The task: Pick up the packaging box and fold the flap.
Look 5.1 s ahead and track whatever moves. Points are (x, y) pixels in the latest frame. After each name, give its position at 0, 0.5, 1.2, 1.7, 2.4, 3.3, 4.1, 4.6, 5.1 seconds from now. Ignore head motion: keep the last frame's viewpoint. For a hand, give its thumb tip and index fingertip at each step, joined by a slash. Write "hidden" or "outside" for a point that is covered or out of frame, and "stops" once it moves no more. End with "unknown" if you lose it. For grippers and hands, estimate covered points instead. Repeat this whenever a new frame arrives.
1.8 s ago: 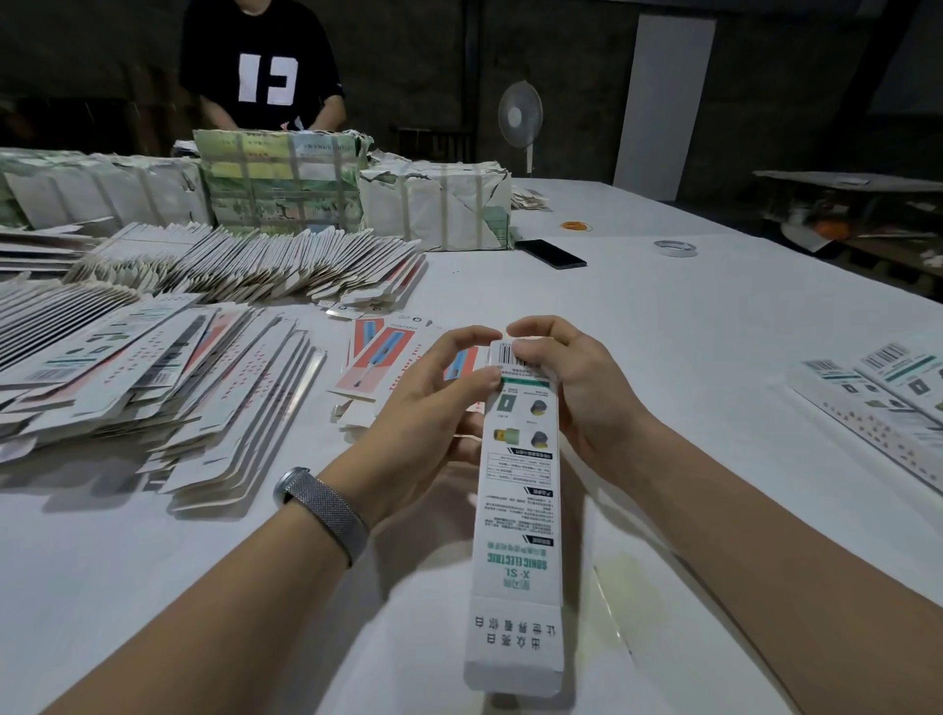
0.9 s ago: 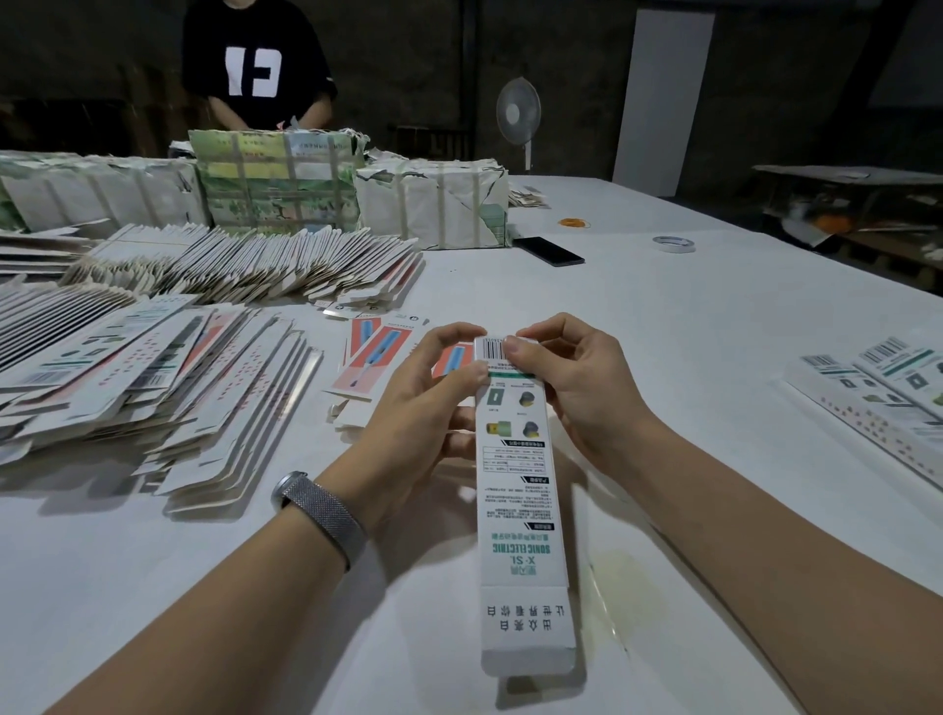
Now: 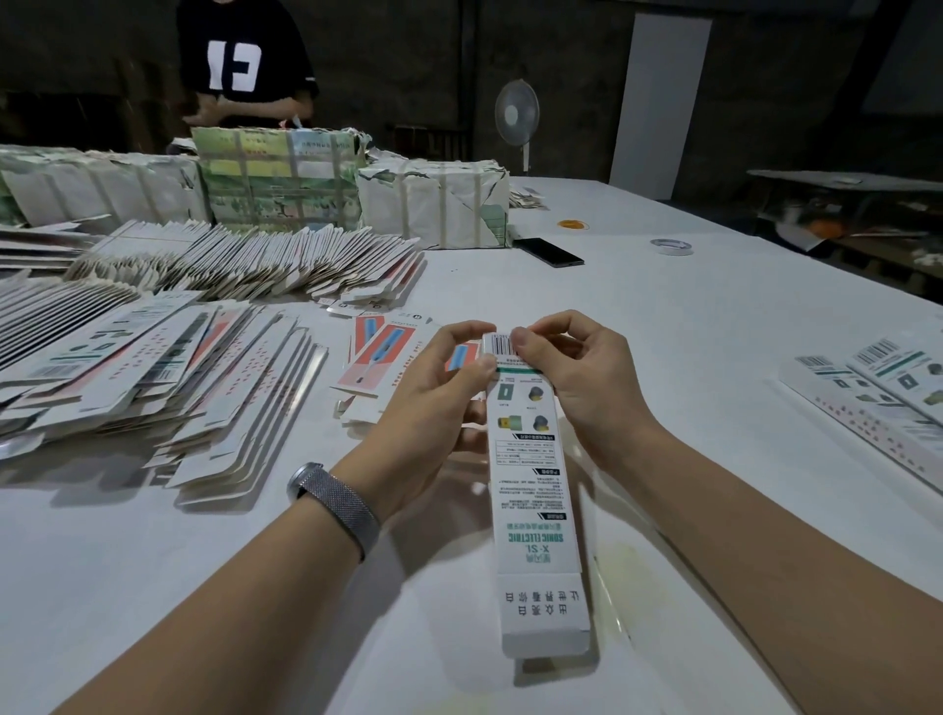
white toothbrush packaging box: (532, 489) (525, 443) outside (871, 344) stops
white toothbrush packaging box: (466, 360) (466, 360) (466, 360) (466, 360) (464, 387) (491, 321) (482, 307) (485, 316) (485, 350)
left hand: (491, 352)/(500, 332) (466, 327)/(459, 307) unknown
right hand: (514, 331)/(526, 341) (456, 382)/(482, 310) outside (786, 329)/(782, 302) (502, 353)/(482, 348) (502, 322)/(516, 307) (486, 304)/(472, 279) (478, 322)/(489, 293) (524, 303)/(516, 299)

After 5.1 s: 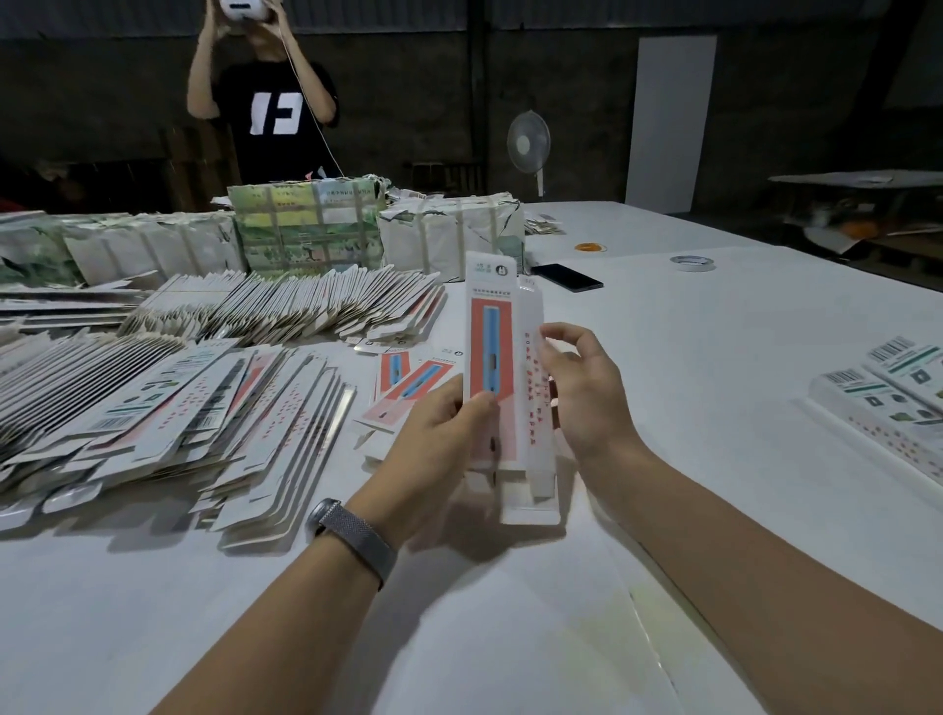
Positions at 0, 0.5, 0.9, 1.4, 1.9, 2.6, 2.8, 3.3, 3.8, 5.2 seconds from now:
white toothbrush packaging box: (507, 383) (471, 372) (478, 378) (496, 411) (504, 433) (507, 477) (511, 482) (512, 495) (509, 492) (515, 501)
left hand: (484, 391)/(505, 395) (502, 356)/(500, 366) (487, 356)/(516, 357) (463, 360)/(490, 359) (476, 360)/(522, 360) (474, 370)/(476, 342) (475, 375)/(479, 350) (486, 386)/(493, 360) (488, 383)/(467, 352) (487, 386)/(483, 362)
right hand: (543, 336)/(535, 332) (510, 351)/(457, 363) (490, 355)/(481, 322) (475, 374)/(507, 329) (523, 332)/(523, 311) (508, 368)/(498, 341) (510, 372)/(496, 348) (517, 370)/(513, 366) (518, 368)/(519, 360) (511, 373)/(502, 355)

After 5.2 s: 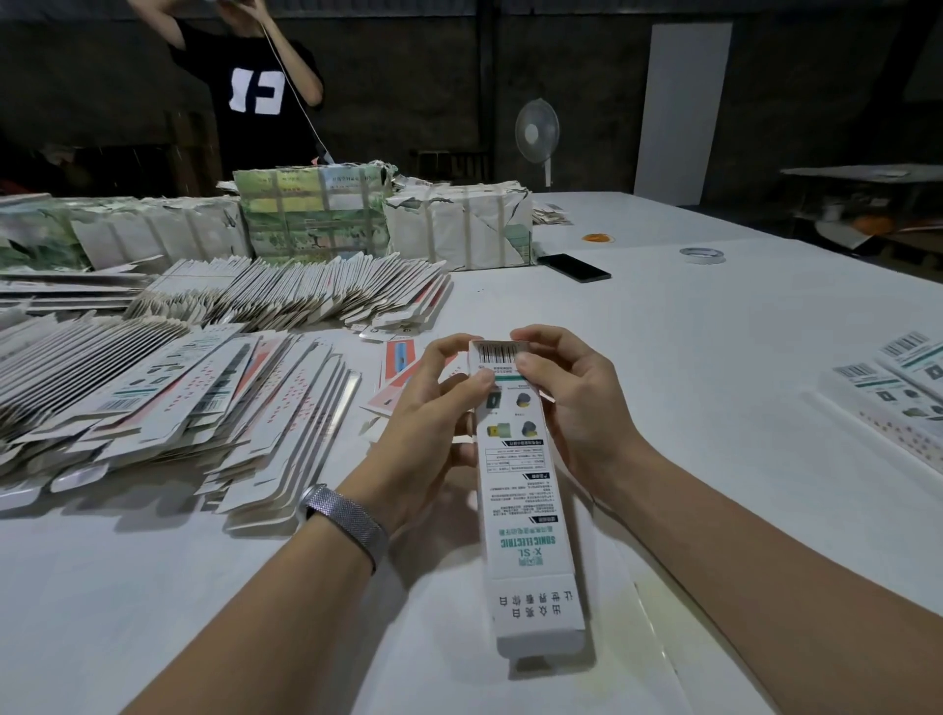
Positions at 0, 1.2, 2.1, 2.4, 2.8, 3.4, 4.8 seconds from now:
white toothbrush packaging box: (520, 489) (525, 502) (523, 517) (516, 522) (519, 513) (522, 499) (601, 417)
left hand: (494, 373)/(491, 349) (505, 382)/(510, 354) (521, 394)/(520, 347) (527, 397)/(523, 354) (514, 385)/(517, 353) (497, 375)/(496, 344) (479, 344)/(468, 294)
right hand: (518, 361)/(510, 342) (515, 357)/(508, 361) (520, 354)/(515, 368) (524, 365)/(520, 368) (530, 333)/(510, 357) (512, 353)/(526, 347) (523, 358)/(542, 293)

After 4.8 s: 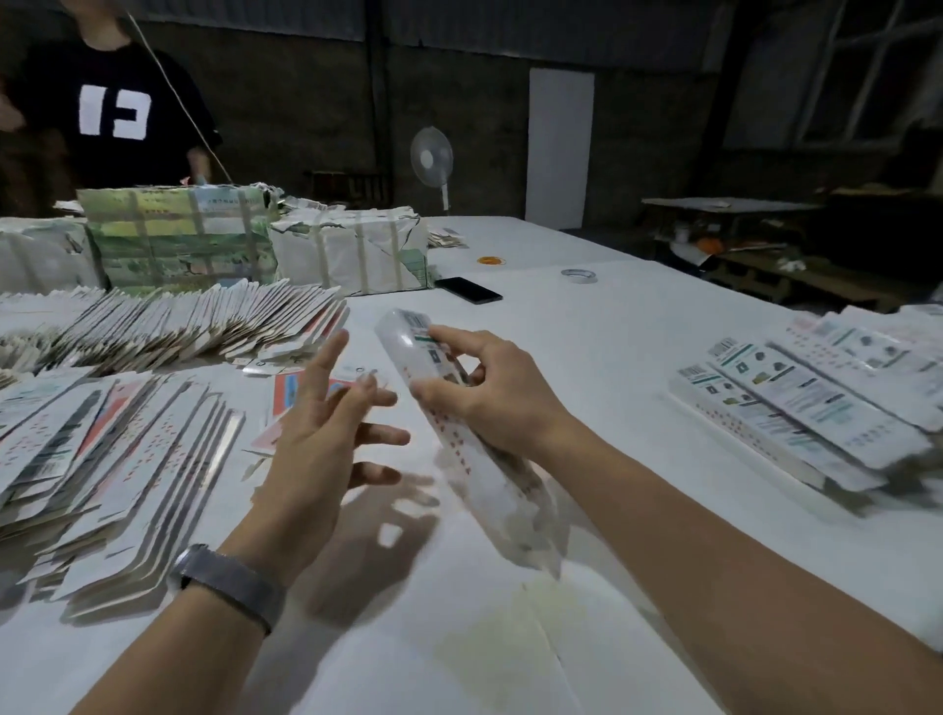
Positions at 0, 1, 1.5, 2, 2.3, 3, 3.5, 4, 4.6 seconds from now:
white toothbrush packaging box: (469, 439) (869, 406) (856, 404) hidden hidden hidden hidden hidden hidden
white toothbrush packaging box: (287, 429) (287, 429) (287, 429) (287, 429) (359, 411) (405, 413) (366, 435) (370, 442) (382, 448)
left hand: (368, 373)/(354, 324) (389, 413)/(417, 399) (380, 413)/(399, 394) (370, 442)/(334, 388) (348, 428)/(346, 424) (379, 405)/(392, 386) (320, 374)/(386, 379) (355, 379)/(380, 375) (370, 383)/(368, 362)
right hand: (413, 383)/(429, 320) (755, 370)/(751, 354) (488, 377)/(484, 389) (412, 416)/(399, 418) (416, 415)/(402, 419) (413, 388)/(414, 360) (385, 408)/(376, 380) (387, 406)/(382, 397) (405, 397)/(388, 395)

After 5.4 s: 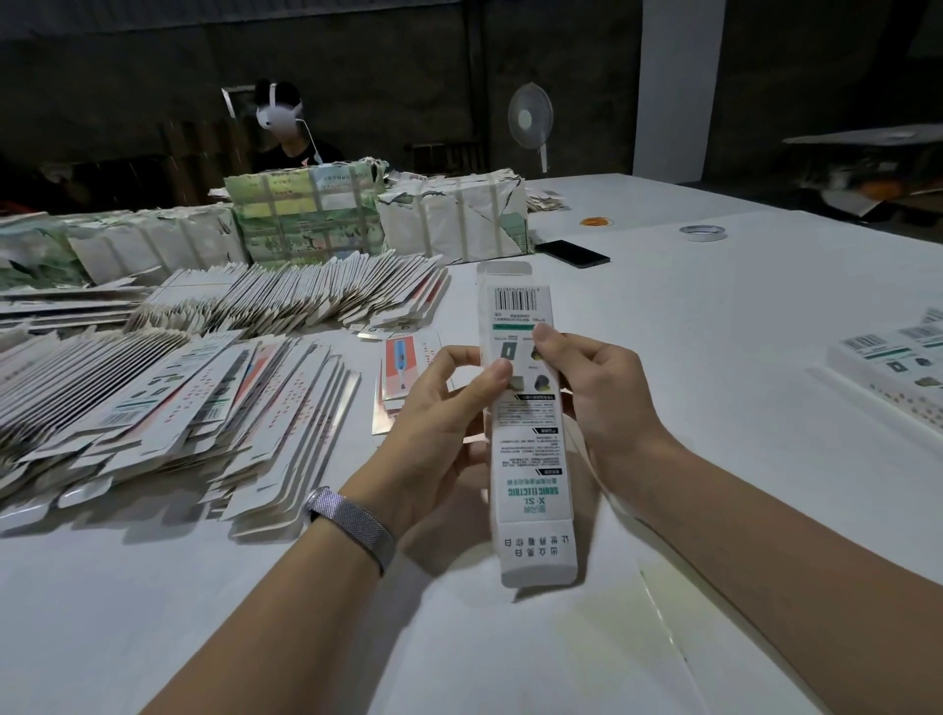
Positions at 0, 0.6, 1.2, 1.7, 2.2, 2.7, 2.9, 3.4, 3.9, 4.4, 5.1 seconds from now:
white toothbrush packaging box: (525, 425) (526, 457) (533, 478) (532, 491) (531, 492) (535, 496) (530, 496) (540, 499) (531, 515) (542, 528) (549, 525)
left hand: (515, 368)/(499, 369) (474, 353)/(474, 316) (479, 362)/(499, 345) (488, 371)/(509, 348) (489, 366)/(501, 349) (491, 363)/(483, 344) (494, 365)/(499, 345) (494, 367)/(490, 350) (480, 374)/(487, 364) (486, 361)/(482, 368) (505, 373)/(497, 360)
right hand: (536, 329)/(511, 346) (514, 351)/(494, 372) (518, 363)/(500, 341) (530, 365)/(510, 358) (530, 359)/(525, 352) (537, 360)/(530, 325) (527, 360)/(521, 337) (527, 352)/(511, 329) (517, 361)/(503, 354) (511, 355)/(512, 362) (524, 359)/(519, 365)

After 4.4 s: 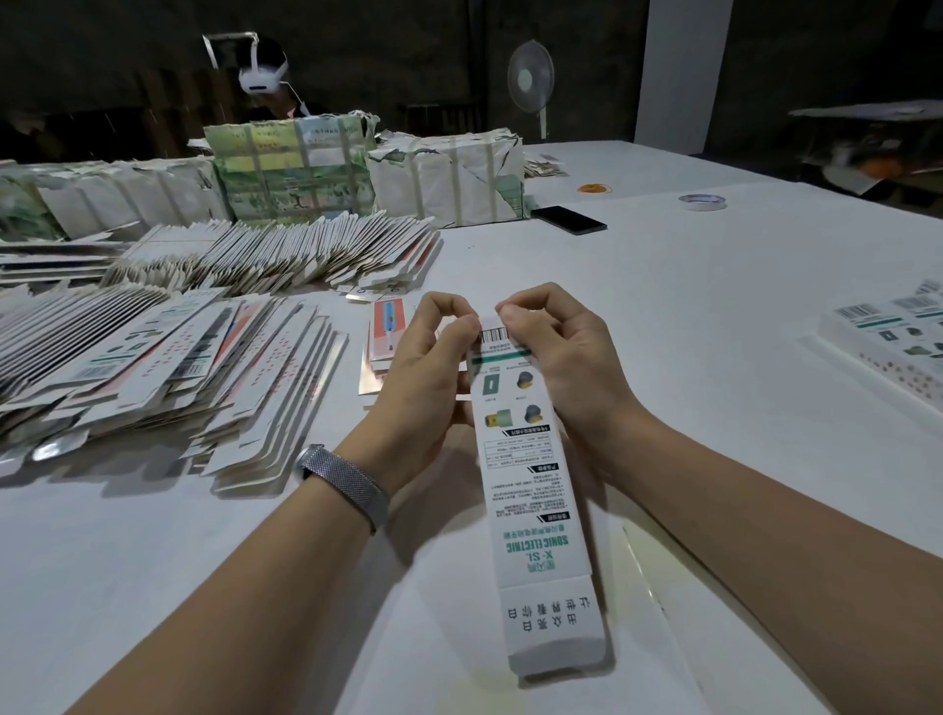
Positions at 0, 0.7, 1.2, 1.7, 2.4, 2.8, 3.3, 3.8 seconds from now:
white toothbrush packaging box: (528, 484) (535, 481) (535, 491) (542, 501) (541, 473) (540, 473) (527, 465) (515, 465)
left hand: (476, 318)/(471, 326) (495, 331)/(487, 318) (507, 339)/(502, 322) (507, 332)/(513, 320) (487, 316)/(487, 313) (485, 317)/(487, 315) (475, 313)/(480, 314) (475, 313)/(485, 325)
right hand: (502, 314)/(502, 320) (515, 319)/(510, 323) (505, 324)/(507, 331) (515, 322)/(518, 332) (531, 310)/(518, 298) (524, 315)/(525, 313) (518, 306)/(518, 310) (511, 306)/(511, 312)

